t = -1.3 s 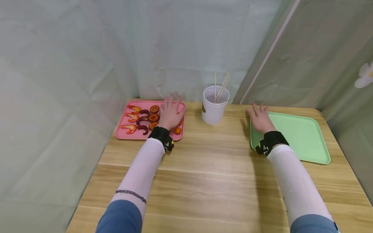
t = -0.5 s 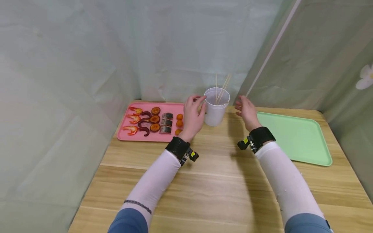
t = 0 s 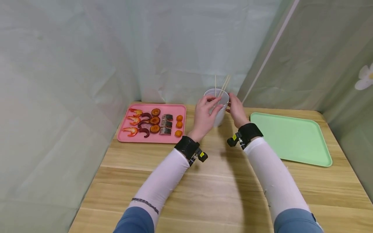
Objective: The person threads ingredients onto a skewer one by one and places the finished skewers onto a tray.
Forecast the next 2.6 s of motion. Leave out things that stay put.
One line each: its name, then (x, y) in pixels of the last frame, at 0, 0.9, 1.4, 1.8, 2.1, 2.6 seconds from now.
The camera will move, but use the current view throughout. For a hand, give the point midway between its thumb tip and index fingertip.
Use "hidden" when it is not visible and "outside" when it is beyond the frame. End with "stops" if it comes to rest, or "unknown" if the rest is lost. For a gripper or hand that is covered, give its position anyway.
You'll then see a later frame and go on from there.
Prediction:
left hand: (216, 101) (222, 103) (221, 103) (219, 100) (213, 95) (203, 89)

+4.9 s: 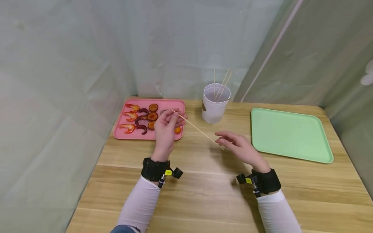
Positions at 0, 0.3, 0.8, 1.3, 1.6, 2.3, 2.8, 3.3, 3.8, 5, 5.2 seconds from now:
wooden skewer: (198, 129) (199, 131) (199, 130) (199, 131) (199, 131) (196, 130) (197, 130) (201, 127) (206, 121) stops
left hand: (171, 111) (173, 112) (175, 113) (175, 113) (174, 112) (172, 113) (173, 113) (171, 113) (171, 122) (174, 129) (174, 129)
right hand: (212, 138) (210, 141) (204, 145) (201, 147) (200, 147) (202, 148) (202, 148) (208, 145) (212, 142) stops

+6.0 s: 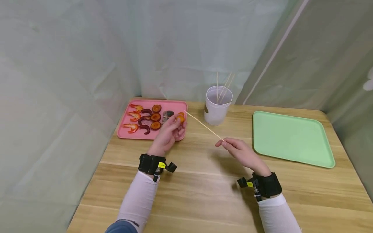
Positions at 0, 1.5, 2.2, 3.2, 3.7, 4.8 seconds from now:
wooden skewer: (206, 126) (199, 130) (199, 130) (204, 131) (198, 130) (192, 129)
orange meatball: (181, 117) (174, 114) (174, 113) (183, 118) (177, 117) (178, 119)
left hand: (175, 117) (168, 110) (169, 110) (181, 115) (176, 114) (175, 118)
right hand: (213, 144) (214, 145) (213, 145) (215, 145) (207, 144) (205, 145)

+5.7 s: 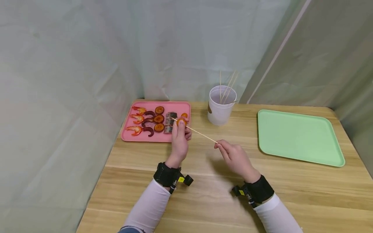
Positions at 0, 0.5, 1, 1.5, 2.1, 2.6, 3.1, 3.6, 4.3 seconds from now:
wooden skewer: (196, 131) (193, 131) (194, 126) (192, 126) (193, 125) (194, 124) (198, 119) (204, 115) (205, 116)
orange meatball: (181, 122) (180, 122) (202, 133) (199, 131) (204, 134) (207, 133) (210, 130) (215, 127) (217, 128)
left hand: (178, 120) (177, 119) (199, 132) (197, 128) (203, 133) (207, 130) (202, 128) (185, 122) (178, 121)
right hand: (210, 148) (206, 148) (202, 147) (206, 146) (205, 145) (208, 144) (211, 142) (215, 139) (216, 140)

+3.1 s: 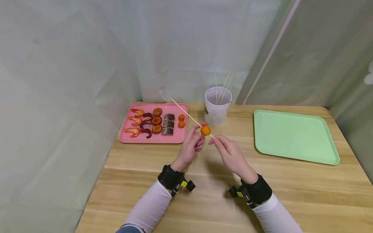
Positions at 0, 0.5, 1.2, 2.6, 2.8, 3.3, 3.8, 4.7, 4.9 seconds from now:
wooden skewer: (194, 120) (199, 116) (200, 116) (201, 116) (201, 117) (201, 117) (197, 122) stops
orange meatball: (206, 130) (210, 128) (212, 128) (213, 127) (212, 128) (212, 128) (209, 132) stops
orange meatball: (181, 124) (181, 124) (181, 124) (181, 120) (180, 119) (177, 115) (169, 113) (172, 112) (173, 111)
left hand: (198, 128) (182, 123) (175, 122) (177, 120) (179, 117) (171, 114) (163, 112) (168, 108) (168, 108)

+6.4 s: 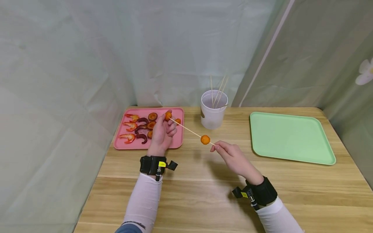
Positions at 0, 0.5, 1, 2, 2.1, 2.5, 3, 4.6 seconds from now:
orange meatball: (168, 116) (167, 116) (171, 116) (177, 115) (178, 115) (178, 116) (173, 115) (188, 124)
left hand: (162, 112) (161, 112) (164, 112) (173, 114) (173, 114) (174, 114) (170, 112) (184, 121)

